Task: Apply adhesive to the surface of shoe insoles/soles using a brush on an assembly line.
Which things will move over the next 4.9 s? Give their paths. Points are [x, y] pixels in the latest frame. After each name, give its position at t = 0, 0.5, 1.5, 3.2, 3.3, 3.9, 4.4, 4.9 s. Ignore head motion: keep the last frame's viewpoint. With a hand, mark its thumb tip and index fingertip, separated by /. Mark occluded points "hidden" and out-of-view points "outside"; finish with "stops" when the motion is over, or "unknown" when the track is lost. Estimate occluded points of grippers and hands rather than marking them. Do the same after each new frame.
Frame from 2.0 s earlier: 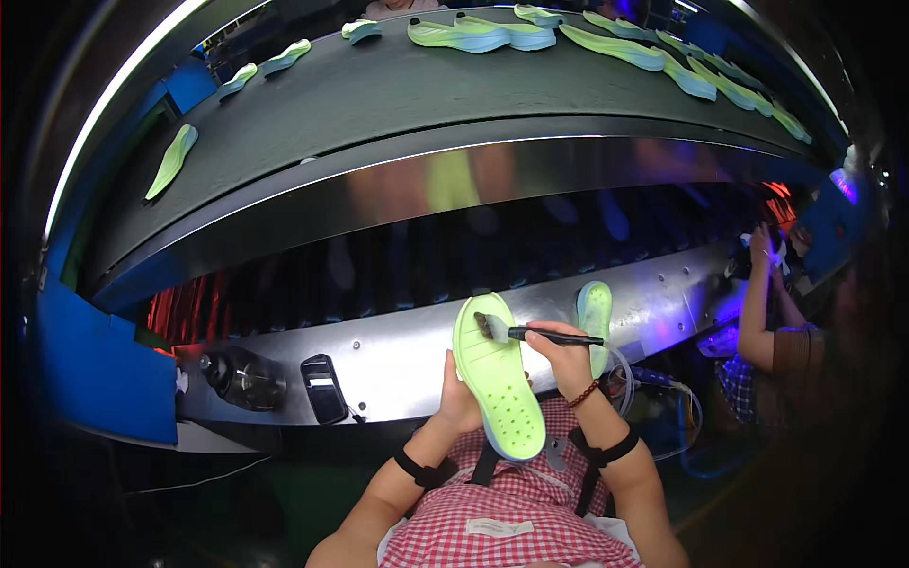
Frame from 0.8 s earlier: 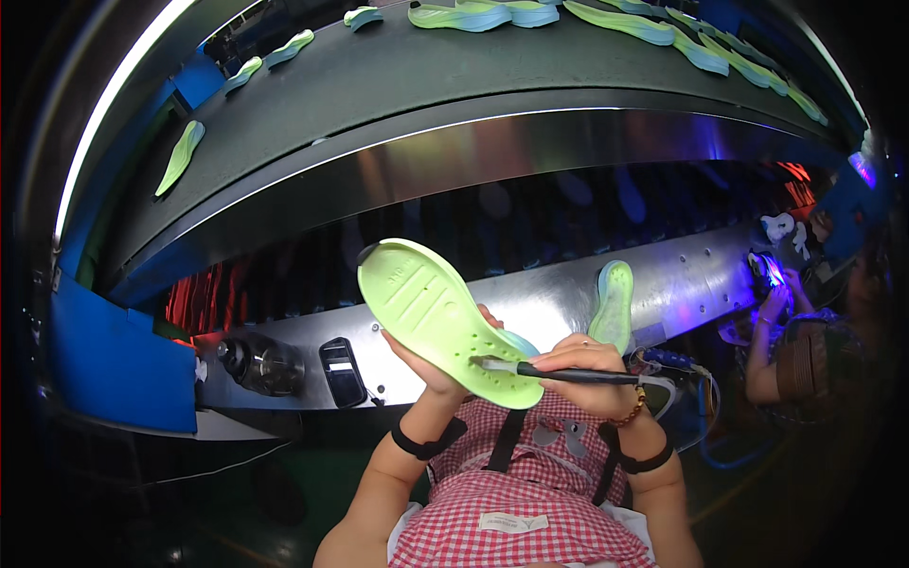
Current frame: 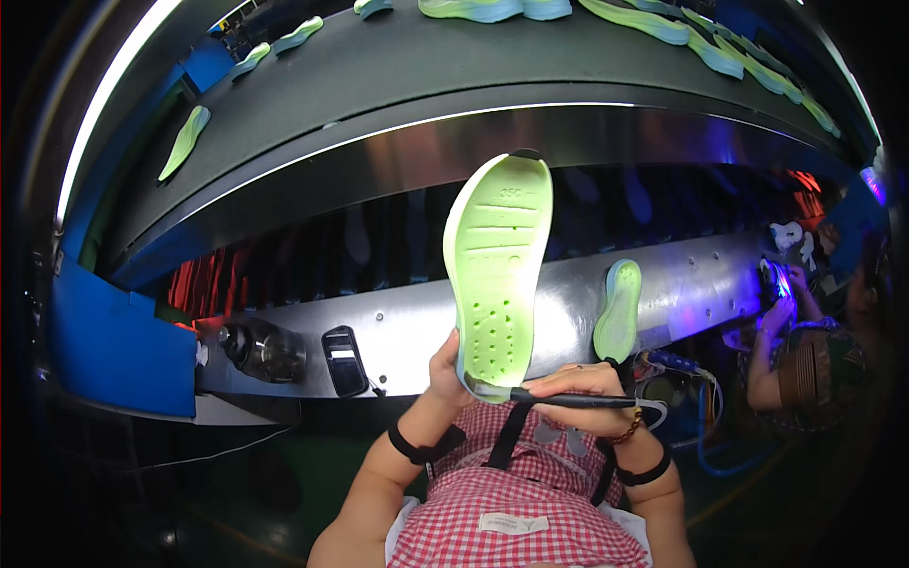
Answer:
black-handled glue brush: [557, 399] [571, 400] [579, 405] [559, 400] [568, 394] [554, 398] [560, 422] [580, 413]
green and blue shoe sole: [497, 277] [556, 338] [498, 347] [445, 300] [441, 298] [485, 266] [517, 273] [556, 370]
left hand: [450, 326]/[499, 307] [488, 344]/[526, 352] [411, 333]/[448, 337] [390, 298]/[457, 263] [387, 293]/[457, 258] [434, 312]/[491, 284] [445, 297]/[504, 285] [523, 352]/[536, 366]
right hand: [541, 411]/[535, 391] [563, 418]/[553, 403] [571, 417]/[565, 402] [552, 409]/[548, 392] [558, 414]/[550, 398] [544, 406]/[534, 386] [546, 429]/[534, 413] [575, 415]/[556, 410]

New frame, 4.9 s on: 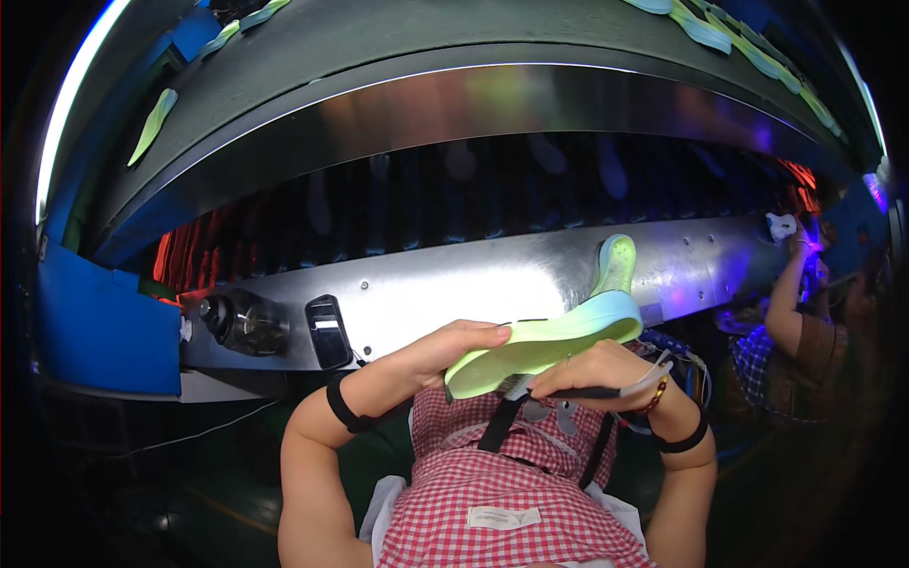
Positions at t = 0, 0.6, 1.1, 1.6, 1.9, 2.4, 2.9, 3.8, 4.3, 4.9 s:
black-handled glue brush: [568, 392] [605, 369] [560, 344] [564, 329] [618, 327] [610, 305] [611, 300] [626, 290] [614, 288] [554, 300]
green and blue shoe sole: [543, 345] [519, 338] [537, 304] [518, 288] [366, 157] [175, 100] stops
green and blue shoe sole: outside outside outside outside outside outside outside [361, 87] [494, 309] [521, 313]
left hand: [508, 325]/[521, 341] [482, 329]/[496, 339] [481, 305]/[509, 303] [481, 293]/[509, 290] [275, 221]/[337, 181] [331, 6]/[324, 8] outside [313, 116]/[306, 99] [459, 308]/[517, 299] [476, 289]/[530, 283]
right hand: [563, 394]/[543, 388] [596, 374]/[577, 364] [557, 355]/[544, 337] [551, 326]/[547, 308] [625, 341]/[617, 321] [603, 315]/[604, 295] [605, 303]/[603, 294] [621, 290]/[620, 279] [611, 289]/[606, 276] [529, 289]/[529, 275]

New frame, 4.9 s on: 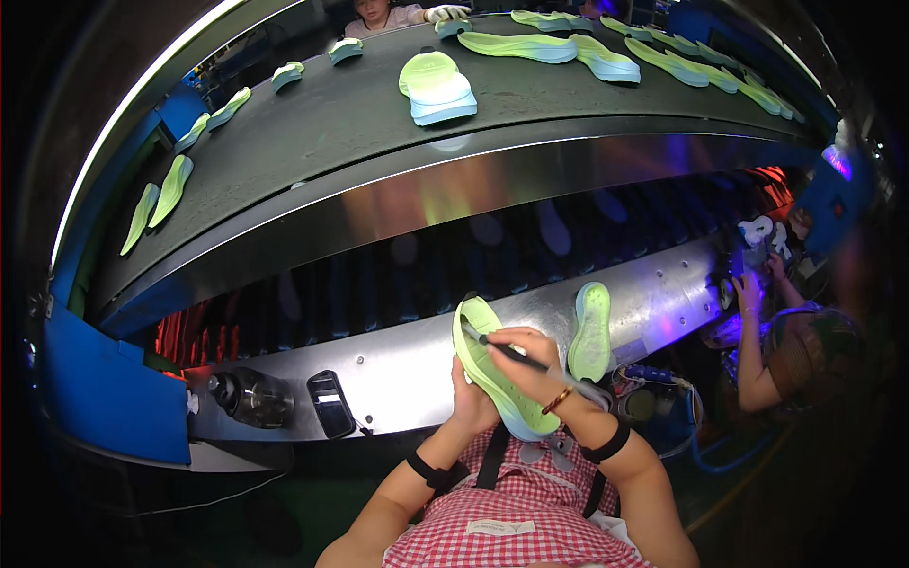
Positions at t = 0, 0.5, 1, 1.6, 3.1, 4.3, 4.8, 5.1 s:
black-handled glue brush: [520, 358] [530, 359] [541, 392] [549, 388] [581, 419] [532, 394] [524, 433] [535, 440]
green and blue shoe sole: [500, 372] [491, 374] [450, 356] [412, 336] [504, 385] [479, 359] [463, 351] [452, 344]
left hand: [453, 355]/[503, 344] [436, 350]/[495, 337] [388, 356]/[466, 325] [337, 360]/[415, 300] [446, 373]/[481, 377] [431, 338]/[502, 330] [406, 336]/[477, 314] [393, 332]/[465, 300]
right hand: [496, 350]/[495, 338] [517, 372]/[514, 355] [520, 411]/[513, 396] [537, 415]/[532, 399] [571, 430]/[560, 419] [515, 393]/[511, 380] [511, 426]/[504, 411] [521, 442]/[511, 428]

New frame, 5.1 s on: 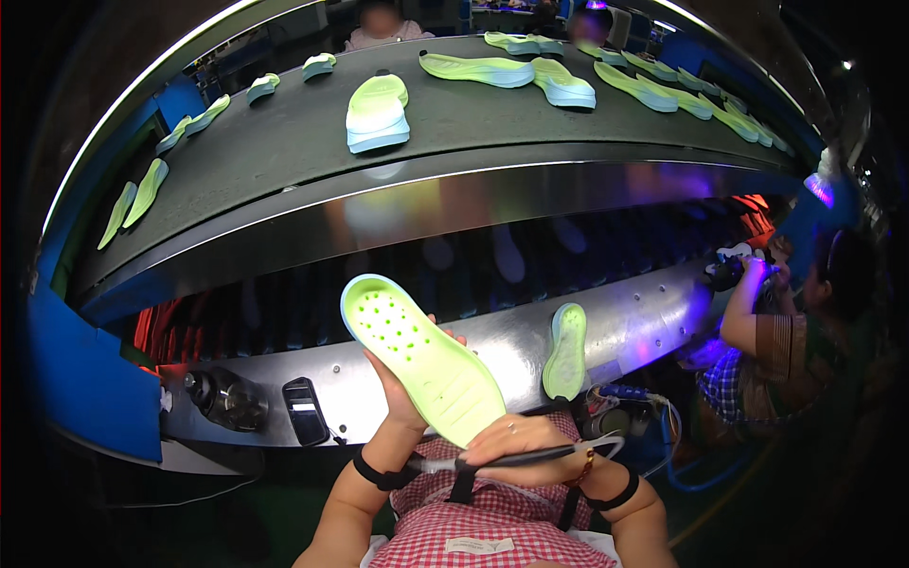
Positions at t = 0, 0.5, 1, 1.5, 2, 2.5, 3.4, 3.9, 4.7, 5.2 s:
black-handled glue brush: [504, 459] [519, 433] [520, 405] [509, 403] [510, 426] [524, 422] [546, 409] [560, 403] [556, 335] [550, 411]
green and blue shoe sole: [423, 361] [412, 349] [405, 333] [431, 307] [447, 296] [507, 374] [490, 380] [474, 364] [490, 361] [432, 308]
left hand: [366, 346]/[438, 318] [349, 352]/[427, 314] [345, 333]/[421, 301] [379, 353]/[438, 323] [389, 340]/[440, 319] [459, 372]/[485, 383] [445, 377]/[464, 384] [433, 367]/[455, 370] [453, 369]/[480, 365] [352, 351]/[387, 331]
right hand: [490, 460]/[481, 447] [509, 444]/[501, 428] [517, 422]/[508, 404] [502, 421]/[494, 405] [499, 442]/[489, 426] [522, 445]/[505, 436] [551, 419]/[528, 415] [555, 418]/[539, 404] [535, 344]/[537, 329] [571, 393]/[540, 396]

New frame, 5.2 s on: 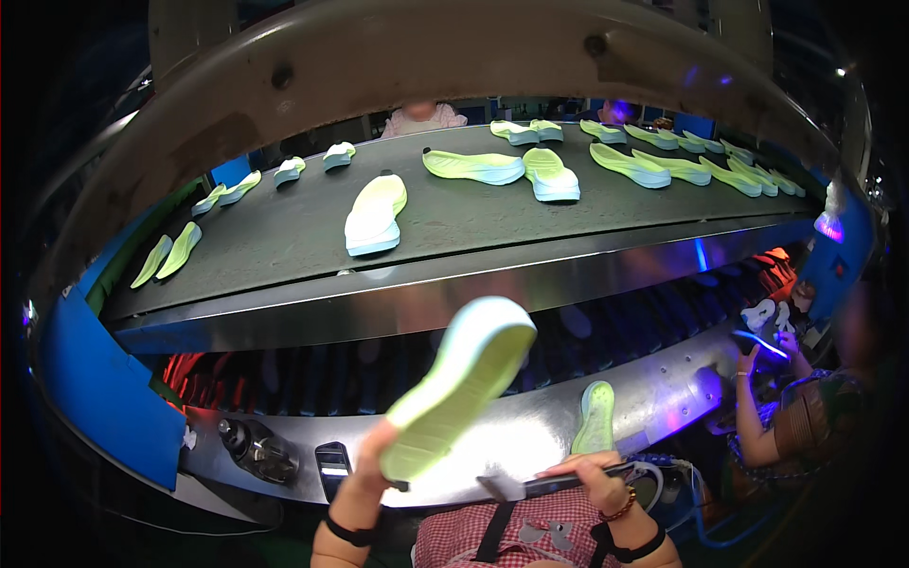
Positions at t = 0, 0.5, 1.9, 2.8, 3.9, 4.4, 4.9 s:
black-handled glue brush: [557, 480] [594, 444] [613, 428] [567, 416] [573, 491] [576, 501] [582, 489]
green and blue shoe sole: [454, 390] [220, 249] stops
green and blue shoe sole: [375, 214] [375, 214] [349, 288] [534, 458] [495, 438] [472, 422] [481, 412]
left hand: [381, 423]/[413, 408] [257, 255]/[261, 244] [314, 369]/[333, 347] [485, 435]/[543, 430] [434, 433]/[513, 418] [398, 432]/[473, 397] [394, 426]/[475, 384]
right hand: [576, 464]/[548, 467] [620, 433]/[594, 438] [607, 434]/[607, 419] [559, 421]/[555, 408] [555, 497]/[545, 485] [565, 505]/[557, 492] [572, 497]/[563, 483]

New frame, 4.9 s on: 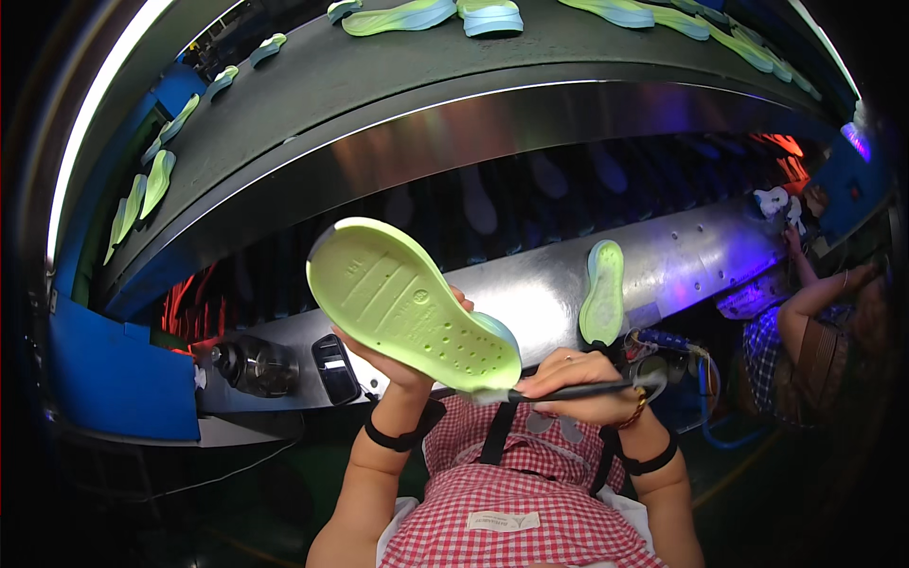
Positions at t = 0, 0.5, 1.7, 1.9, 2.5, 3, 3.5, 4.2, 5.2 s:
black-handled glue brush: [554, 393] [569, 395] [608, 346] [603, 393] [547, 383] [560, 407] [577, 399] [566, 378] [594, 391]
green and blue shoe sole: [412, 305] [516, 272] [525, 323] [504, 322] [490, 327] [484, 322] [463, 298] [483, 254] [562, 345]
left hand: [330, 326]/[418, 262] [444, 323]/[495, 302] [433, 327]/[477, 323] [408, 301]/[458, 307] [435, 306]/[502, 292] [423, 302]/[493, 277] [405, 293]/[471, 254] [437, 305]/[490, 273] [526, 333]/[542, 346]
right hand: [543, 403]/[532, 385] [550, 409]/[536, 394] [600, 377]/[593, 365] [592, 405]/[585, 393] [538, 381]/[531, 370] [540, 398]/[534, 383] [564, 407]/[553, 391] [555, 384]/[545, 364] [591, 394]/[570, 392]

